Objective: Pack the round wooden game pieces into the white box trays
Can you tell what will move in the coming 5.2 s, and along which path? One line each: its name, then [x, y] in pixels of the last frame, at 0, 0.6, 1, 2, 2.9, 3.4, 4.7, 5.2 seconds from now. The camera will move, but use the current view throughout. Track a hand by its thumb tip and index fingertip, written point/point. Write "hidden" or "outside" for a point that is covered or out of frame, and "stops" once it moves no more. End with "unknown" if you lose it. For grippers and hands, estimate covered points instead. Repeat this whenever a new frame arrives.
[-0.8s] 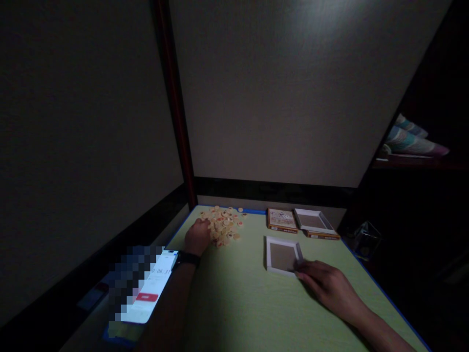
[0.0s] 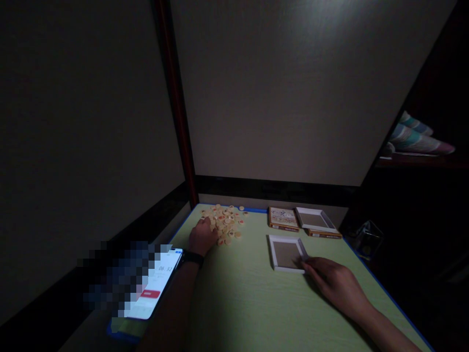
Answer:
left hand: [213, 228]/[210, 224] [221, 228]/[220, 222] [219, 227]/[223, 224] [217, 226]/[218, 224] [227, 237]/[228, 236] [232, 242]/[234, 238] [225, 244]/[230, 239] [223, 247]/[225, 244]
right hand: [306, 265]/[300, 266] [307, 267]/[300, 264] [304, 270]/[303, 275] [306, 262]/[299, 257] [241, 240]/[234, 245] [242, 238]/[236, 238] [247, 235]/[238, 233] [247, 234]/[238, 233]

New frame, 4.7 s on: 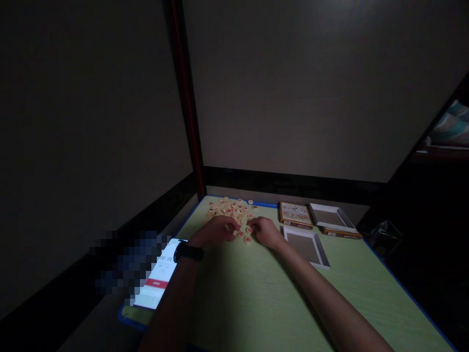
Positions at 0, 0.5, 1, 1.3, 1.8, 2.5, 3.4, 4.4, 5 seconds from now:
left hand: [234, 238]/[239, 233] [231, 240]/[234, 237] [227, 245]/[231, 238] [227, 230]/[232, 231] [236, 232]/[235, 231] [237, 214]/[236, 210] [236, 233]/[237, 229] [228, 224]/[229, 222] [230, 223]/[230, 216]
right hand: [256, 229]/[246, 227] [256, 228]/[247, 226] [252, 231]/[244, 228] [255, 231]/[245, 228] [256, 225]/[247, 221] [244, 222]/[238, 220] [246, 229]/[243, 228] [250, 205]/[247, 211] [244, 218]/[244, 220]

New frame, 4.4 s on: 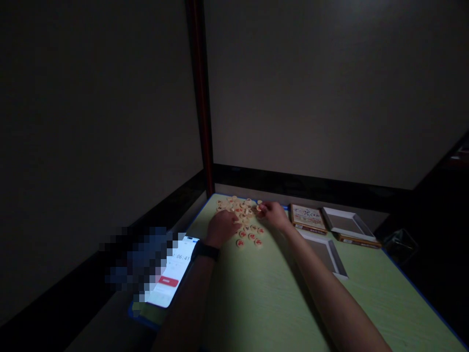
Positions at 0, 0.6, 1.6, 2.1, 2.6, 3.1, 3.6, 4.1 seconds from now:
left hand: [237, 224]/[237, 222] [239, 223]/[239, 216] [236, 219]/[240, 214] [237, 222]/[243, 214] [236, 223]/[242, 216] [226, 215]/[232, 212] [228, 222]/[236, 217] [233, 222]/[234, 221]
right hand: [260, 205]/[256, 212] [253, 218]/[253, 221] [249, 218]/[246, 219] [249, 222]/[243, 219] [255, 221]/[246, 219] [247, 221]/[243, 225] [245, 228]/[236, 229] [245, 229]/[239, 230]

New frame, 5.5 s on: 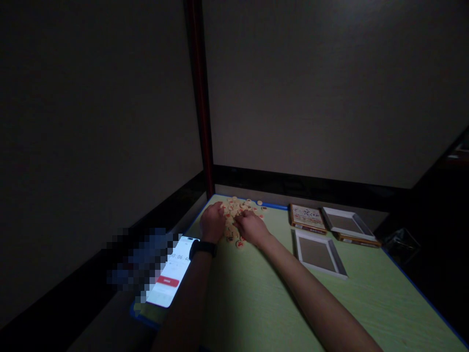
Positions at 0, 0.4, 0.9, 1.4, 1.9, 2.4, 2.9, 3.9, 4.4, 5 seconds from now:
round wooden game piece: hidden hidden hidden hidden hidden hidden hidden [234, 199] [292, 229] [300, 241]
round wooden game piece: hidden hidden hidden hidden hidden hidden hidden [228, 207] [272, 231] [281, 241]
left hand: [220, 209]/[222, 204] [222, 211]/[224, 207] [234, 222]/[237, 218] [233, 222]/[237, 220] [235, 222]/[239, 224] [234, 222]/[238, 223] [230, 223]/[234, 224] [231, 206]/[231, 199] [279, 229]/[276, 227] [283, 245]/[286, 238]
right hand: [235, 224]/[236, 222] [240, 224]/[238, 224] [249, 226]/[243, 227] [246, 222]/[243, 225] [258, 211]/[253, 211] [258, 210]/[253, 212] [244, 200]/[238, 198] [237, 202]/[235, 197] [294, 233]/[287, 226] [308, 248]/[296, 241]

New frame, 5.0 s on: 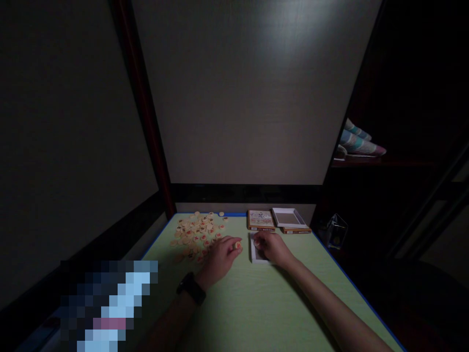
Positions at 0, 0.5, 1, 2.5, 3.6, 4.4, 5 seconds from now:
round wooden game piece: [237, 245] [254, 262] [251, 263] [246, 252] [251, 240] stops
left hand: [239, 249]/[242, 242] [255, 264]/[258, 268] [256, 264]/[258, 270] [246, 248]/[244, 245] [254, 269]/[254, 269] stops
right hand: [263, 246]/[252, 242] [259, 241]/[252, 240] [259, 242]/[250, 241] [247, 253]/[239, 249] [257, 243]/[253, 243] stops

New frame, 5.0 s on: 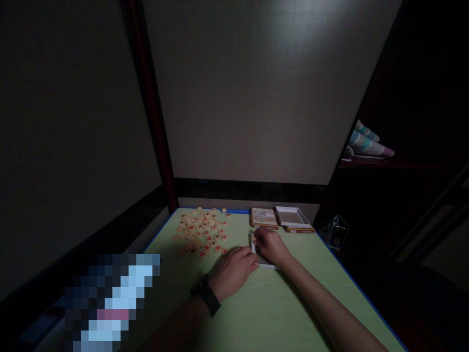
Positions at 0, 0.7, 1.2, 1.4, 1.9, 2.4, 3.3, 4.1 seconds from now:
round wooden game piece: hidden hidden hidden hidden hidden [243, 233] [250, 244] [250, 243]
left hand: [257, 266]/[255, 268] [194, 217]/[200, 212] [194, 219]/[198, 219] [193, 219]/[198, 217] [193, 220]/[195, 219] [245, 237]/[243, 229] [195, 220]/[203, 217] [193, 221]/[199, 218]
right hand: [259, 241]/[254, 239] [266, 237]/[261, 227] [266, 238]/[260, 232] [266, 238]/[260, 232] [267, 238]/[260, 231] [251, 248]/[245, 232] [252, 246]/[247, 240] [252, 246]/[247, 240]

